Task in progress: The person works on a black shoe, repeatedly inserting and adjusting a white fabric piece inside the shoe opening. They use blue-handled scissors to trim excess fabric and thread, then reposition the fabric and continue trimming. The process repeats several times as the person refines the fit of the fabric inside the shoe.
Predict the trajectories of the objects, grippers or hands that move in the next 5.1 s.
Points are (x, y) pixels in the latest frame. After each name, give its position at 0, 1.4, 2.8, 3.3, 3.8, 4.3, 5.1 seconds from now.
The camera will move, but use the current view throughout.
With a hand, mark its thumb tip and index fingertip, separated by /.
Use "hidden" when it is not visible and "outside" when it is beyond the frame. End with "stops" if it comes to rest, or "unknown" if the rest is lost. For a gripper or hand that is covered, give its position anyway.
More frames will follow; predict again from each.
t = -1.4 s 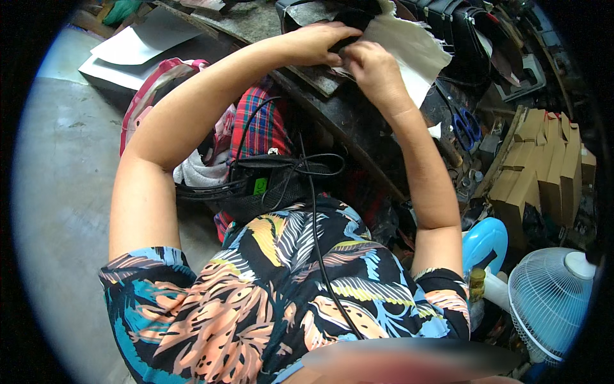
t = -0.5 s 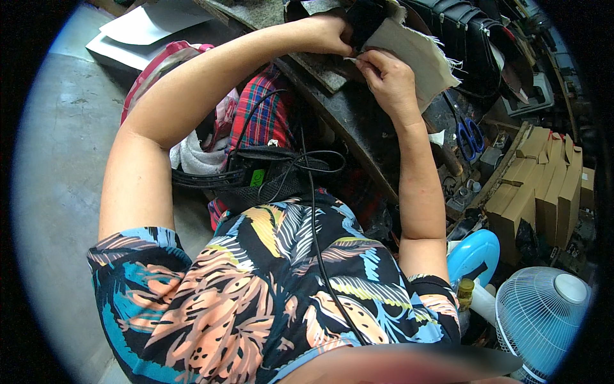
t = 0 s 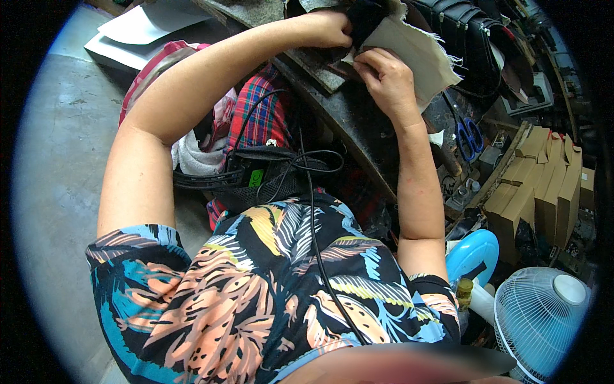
left hand: (352, 45)/(343, 36) (353, 52)/(343, 39) (343, 45)/(348, 43) (327, 69)/(333, 57) (319, 73)/(345, 62) (327, 74)/(349, 59) (347, 47)/(379, 29)
right hand: (357, 65)/(358, 59) (351, 68)/(351, 60) (347, 78)/(349, 63) (352, 75)/(353, 65) (363, 64)/(355, 51) (380, 54)/(374, 45) (477, 110)/(482, 109)

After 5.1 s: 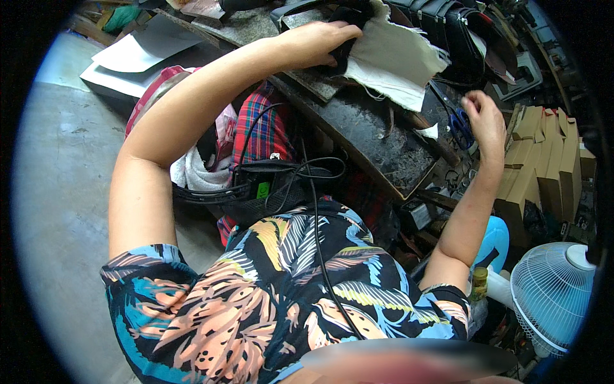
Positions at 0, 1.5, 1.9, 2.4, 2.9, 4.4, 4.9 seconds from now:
black shoe upper with white fabric lining: (360, 38) (351, 76) (364, 82) (365, 79) (364, 79) (361, 81) (350, 68)
blue-handled scissors: (453, 115) (411, 136) (401, 143) (392, 139) (391, 142) (385, 142) (413, 138)
left hand: (334, 57)/(361, 35) (347, 63)/(352, 58) (356, 81)/(355, 74) (355, 78)/(352, 74) (354, 74)/(351, 72) (353, 73)/(351, 70) (317, 23)/(339, 22)
right hand: (465, 100)/(471, 98) (409, 138)/(414, 161) (407, 135)/(400, 168) (397, 130)/(387, 163) (398, 134)/(384, 168) (391, 136)/(380, 163) (409, 149)/(407, 163)

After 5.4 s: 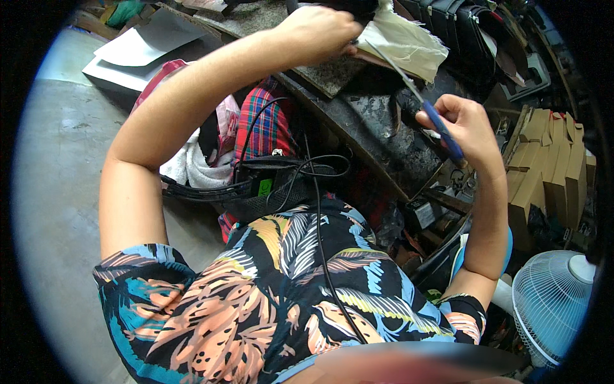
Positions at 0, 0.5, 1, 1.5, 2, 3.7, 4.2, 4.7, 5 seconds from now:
black shoe upper with white fabric lining: (366, 24) (354, 37) (360, 29) (364, 26) (366, 27) (358, 36) stops
blue-handled scissors: (422, 104) (410, 76) (402, 78) (396, 72) (399, 69) (462, 113) stops
left hand: (347, 46)/(342, 36) (314, 69)/(332, 61) (340, 54)/(354, 21) (337, 55)/(355, 23) (334, 58)/(352, 26) (343, 61)/(344, 47) (333, 68)/(346, 46) (343, 45)/(345, 42) (346, 50)/(345, 41)
right hand: (419, 115)/(435, 123) (404, 83)/(426, 83) (413, 91)/(428, 77) (411, 94)/(422, 76) (418, 91)/(424, 72) (366, 50)/(359, 34) (375, 79)/(369, 66) (377, 83)/(374, 76) (376, 78)/(371, 71)

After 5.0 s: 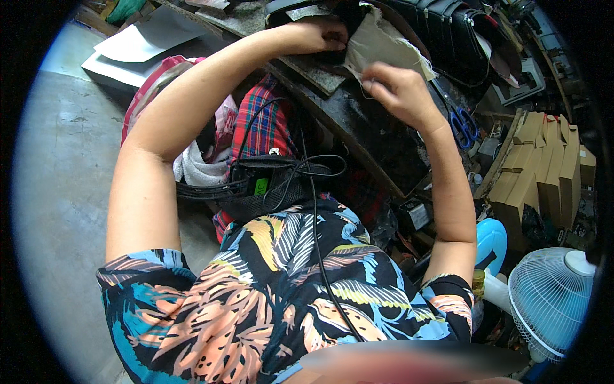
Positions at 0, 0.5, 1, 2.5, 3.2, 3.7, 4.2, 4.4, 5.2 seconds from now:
black shoe upper with white fabric lining: (357, 34) (359, 25) (358, 22) (367, 43) (371, 35) (378, 35) (380, 31) (381, 30) (366, 35)
left hand: (344, 51)/(344, 42) (330, 47)/(333, 42) (328, 49)/(326, 41) (332, 46)/(333, 43) (332, 41)/(339, 36) (345, 40)/(348, 35) (349, 38)/(350, 35) (351, 38)/(355, 33) (341, 43)/(343, 37)
right hand: (372, 81)/(368, 73) (351, 66)/(355, 53) (363, 47)/(363, 43) (373, 148)/(343, 111) (332, 149)/(305, 156) (317, 150)/(294, 163) (312, 145)/(294, 159) (309, 145)/(294, 157) (307, 153)/(305, 142)

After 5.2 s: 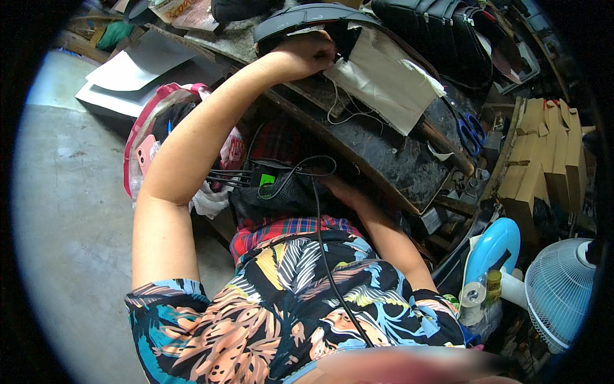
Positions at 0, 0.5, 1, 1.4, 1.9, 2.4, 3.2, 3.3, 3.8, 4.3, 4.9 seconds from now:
black shoe upper with white fabric lining: (353, 53) (336, 52) (332, 56) (372, 80) stops
left hand: (330, 63)/(332, 57) (314, 67)/(315, 59) (310, 69)/(311, 58) (208, 232)/(212, 237) (261, 258)/(261, 261) (232, 256)/(232, 256) (238, 245)/(244, 240) (227, 245)/(234, 240) (199, 240)/(210, 239) (234, 140)/(223, 120) (223, 157)/(238, 135)
right hand: (312, 173)/(311, 162) (292, 176)/(278, 163) (296, 171)/(282, 160) (302, 176)/(286, 167) (299, 188)/(288, 178) unknown

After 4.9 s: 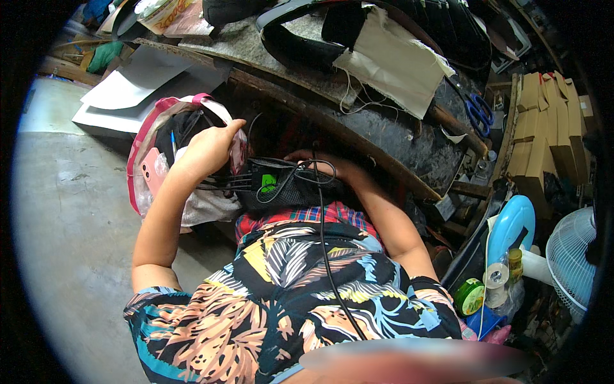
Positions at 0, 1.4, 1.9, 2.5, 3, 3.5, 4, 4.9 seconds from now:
left hand: (225, 144)/(238, 122) (259, 211)/(260, 186) (255, 221)/(261, 182) (236, 237)/(237, 206) (220, 263)/(215, 231) (240, 220)/(244, 201) (244, 200)/(253, 186) (197, 214)/(209, 196)
right hand: (298, 170)/(284, 159) (335, 172)/(331, 169) (336, 174)/(334, 172) (308, 182)/(298, 178) (277, 171)/(273, 179) (294, 117)/(287, 126) (299, 94)/(291, 102) (267, 113)/(260, 118)

